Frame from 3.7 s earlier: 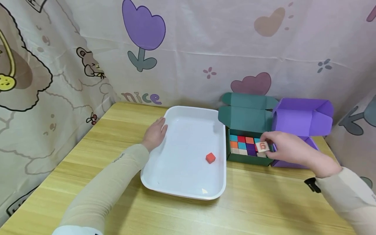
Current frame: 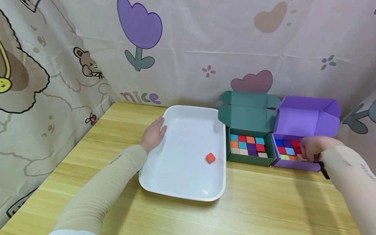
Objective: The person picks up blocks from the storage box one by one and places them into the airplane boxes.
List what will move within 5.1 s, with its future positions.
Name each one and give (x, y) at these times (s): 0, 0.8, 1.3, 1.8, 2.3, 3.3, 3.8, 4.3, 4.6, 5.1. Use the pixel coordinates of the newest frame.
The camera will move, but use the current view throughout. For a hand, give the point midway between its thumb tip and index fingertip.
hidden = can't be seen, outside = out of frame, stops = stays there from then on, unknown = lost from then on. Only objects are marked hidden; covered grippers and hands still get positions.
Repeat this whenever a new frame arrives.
orange-red cube block: (210, 158) (210, 158) (210, 158) (210, 158) (209, 159) (209, 154) (223, 144) (256, 142) (275, 144) (302, 151)

